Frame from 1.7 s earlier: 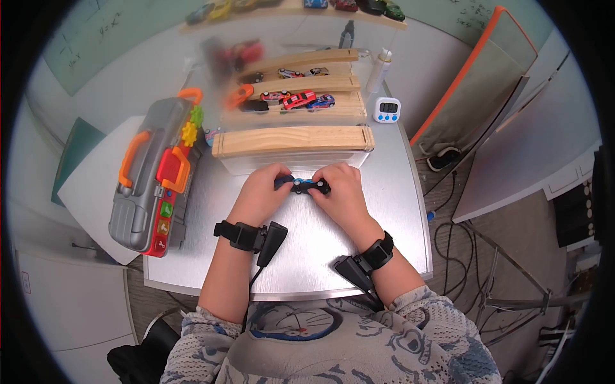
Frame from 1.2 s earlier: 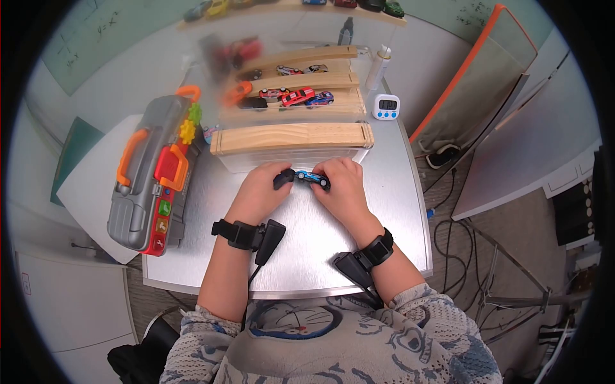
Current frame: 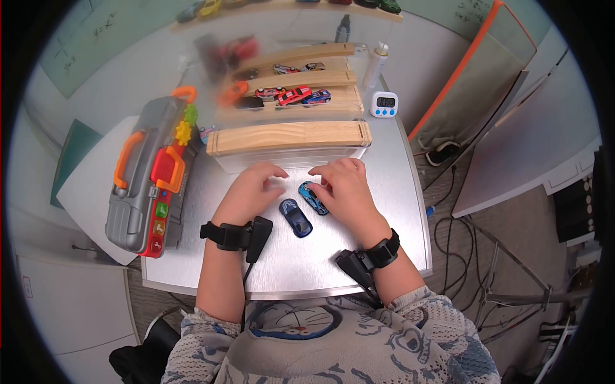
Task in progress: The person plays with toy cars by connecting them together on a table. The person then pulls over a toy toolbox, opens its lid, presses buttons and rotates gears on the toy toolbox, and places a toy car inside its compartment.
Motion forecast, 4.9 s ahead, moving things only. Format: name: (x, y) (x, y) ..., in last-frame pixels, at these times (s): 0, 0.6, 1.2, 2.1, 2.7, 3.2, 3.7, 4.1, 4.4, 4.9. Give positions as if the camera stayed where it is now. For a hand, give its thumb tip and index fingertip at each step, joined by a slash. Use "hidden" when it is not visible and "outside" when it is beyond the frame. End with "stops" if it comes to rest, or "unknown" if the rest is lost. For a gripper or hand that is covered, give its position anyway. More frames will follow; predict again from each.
dark blue toy car: (296, 218) (304, 228) (289, 190) (285, 190) stops
light blue toy race car: (313, 198) (313, 194) (312, 184) (313, 190) (315, 184) stops
small red toy car: hidden hidden hidden hidden hidden (333, 188) (332, 190) (334, 196) (329, 201) (352, 195)
left hand: (282, 196)/(282, 178) (297, 223)/(295, 197) (291, 201)/(279, 178) (288, 205)/(282, 175) (286, 208)/(282, 184) (290, 193)/(281, 175) (288, 190)/(280, 176) stops
right hand: (314, 190)/(314, 178) (312, 201)/(305, 183) (315, 192)/(307, 175) (314, 193)/(313, 176) (313, 185)/(322, 170) (340, 203)/(342, 180) (326, 201)/(333, 184) (335, 202)/(332, 185) (326, 209)/(326, 199) (350, 204)/(349, 196)

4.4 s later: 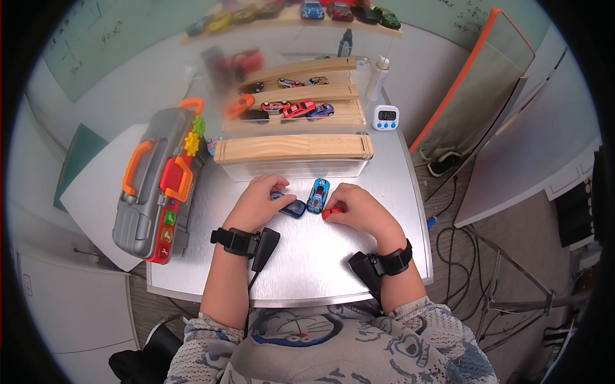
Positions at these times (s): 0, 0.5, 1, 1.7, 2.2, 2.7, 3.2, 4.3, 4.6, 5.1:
small red toy car: (332, 212) (355, 206) (346, 207) (314, 183) (336, 171) (329, 175) (319, 181) (310, 187) (318, 182) (309, 187)
left hand: (292, 199)/(284, 187) (292, 199)/(284, 186) (290, 197)/(283, 187) (299, 199)/(302, 180) (298, 198)/(302, 168) (302, 198)/(307, 171) (300, 196)/(304, 181) (303, 198)/(305, 188) (297, 192)/(297, 181) (303, 198)/(301, 187)
right hand: (330, 220)/(330, 210) (352, 215)/(351, 207) (342, 216)/(342, 207) (315, 193)/(313, 169) (342, 169)/(340, 156) (333, 175)/(330, 160) (326, 182)/(323, 165) (313, 193)/(311, 176) (321, 185)/(323, 169) (313, 196)/(314, 177)

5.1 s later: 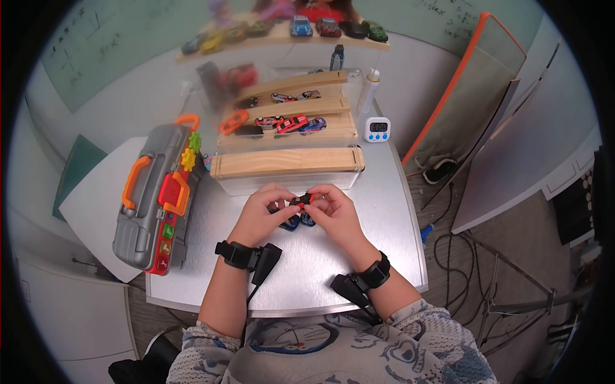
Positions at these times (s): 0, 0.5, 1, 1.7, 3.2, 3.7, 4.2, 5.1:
small red toy car: (302, 201) (296, 201) (296, 202) (294, 206) (267, 178) (296, 193) (312, 200) (302, 200)
left hand: (296, 211)/(295, 201) (292, 204)/(291, 197) (292, 205)/(290, 200) (292, 207)/(291, 198) (265, 184)/(266, 168) (294, 201)/(299, 193) (275, 243)/(283, 221) (304, 214)/(299, 198)
right hand: (305, 209)/(307, 191) (302, 212)/(305, 197) (304, 210)/(306, 194) (298, 220)/(301, 204) (295, 218)/(292, 193) (290, 214)/(289, 185) (310, 199)/(313, 193) (312, 202)/(307, 193)

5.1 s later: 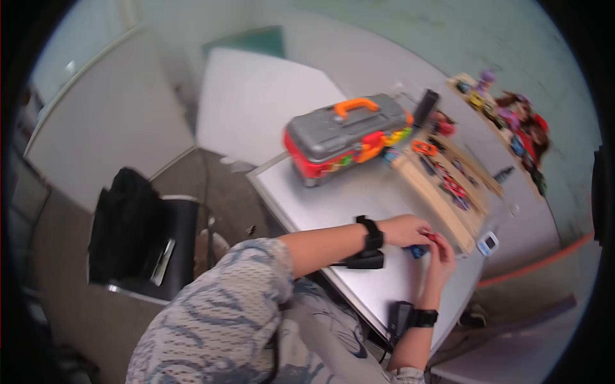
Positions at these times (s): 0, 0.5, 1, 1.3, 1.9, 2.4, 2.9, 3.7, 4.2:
small red toy car: (430, 236) (435, 237) (441, 231) (433, 220) (432, 221) (432, 223) (431, 229) (431, 223) (436, 233)
left hand: (427, 244)/(428, 233) (431, 238)/(430, 238) (440, 224)/(440, 228) (431, 210)/(434, 214) (428, 212)/(431, 215) (428, 217)/(431, 217) (431, 222)/(433, 223) (429, 224)/(434, 216) (429, 235)/(440, 219)
right hand: (432, 243)/(435, 236) (438, 240)/(436, 232) (461, 245)/(459, 232) (484, 279)/(460, 257) (487, 331)/(484, 317) (506, 313)/(496, 308) (502, 321)/(496, 314) (467, 239)/(471, 229) (431, 244)/(445, 227)

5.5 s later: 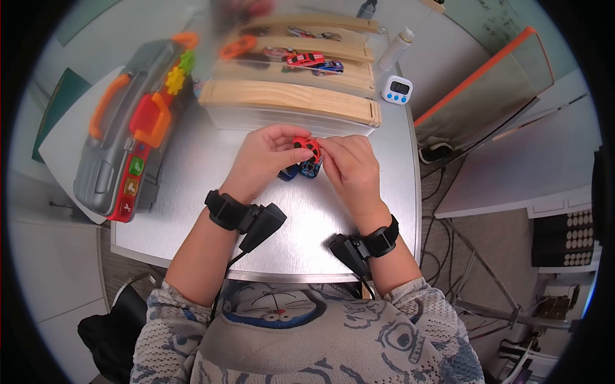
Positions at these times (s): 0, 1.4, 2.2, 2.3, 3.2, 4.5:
left hand: (306, 154)/(308, 134) (308, 160)/(307, 133) (306, 153)/(303, 134) (302, 145)/(299, 134) (291, 128)/(299, 138) (288, 129)/(300, 134)
right hand: (321, 154)/(321, 140) (320, 154)/(320, 142) (321, 150)/(317, 141) (318, 151)/(316, 138) (322, 143)/(317, 128) (326, 140)/(316, 127)

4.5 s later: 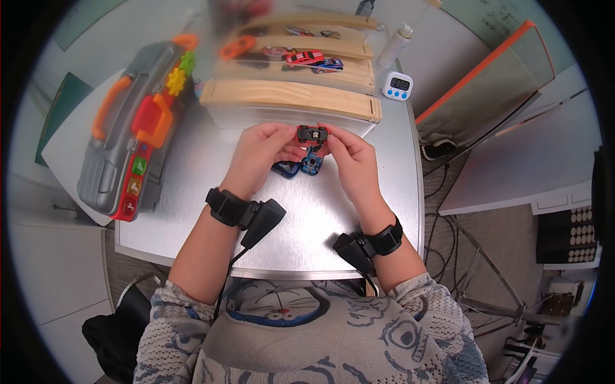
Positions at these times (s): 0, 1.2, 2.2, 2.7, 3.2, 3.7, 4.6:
dark blue toy car: (285, 168) (285, 168) (285, 168) (290, 163) (291, 170) (287, 160) (273, 164)
light blue toy race car: (312, 161) (312, 161) (312, 161) (312, 161) (302, 166) (299, 156) (286, 123)
small red toy car: (311, 134) (305, 139) (324, 142) (328, 146) (315, 152) stops
left hand: (288, 126)/(300, 132) (291, 132)/(293, 122) (294, 145)/(290, 133) (295, 187)/(305, 146) (301, 191)/(309, 141) (297, 179)/(300, 137) (286, 131)/(288, 111)
right hand: (326, 137)/(316, 124) (303, 152)/(305, 124) (326, 148)/(320, 131) (330, 151)/(331, 137) (311, 157)/(310, 143) (315, 157)/(314, 143) (314, 155)/(314, 148)

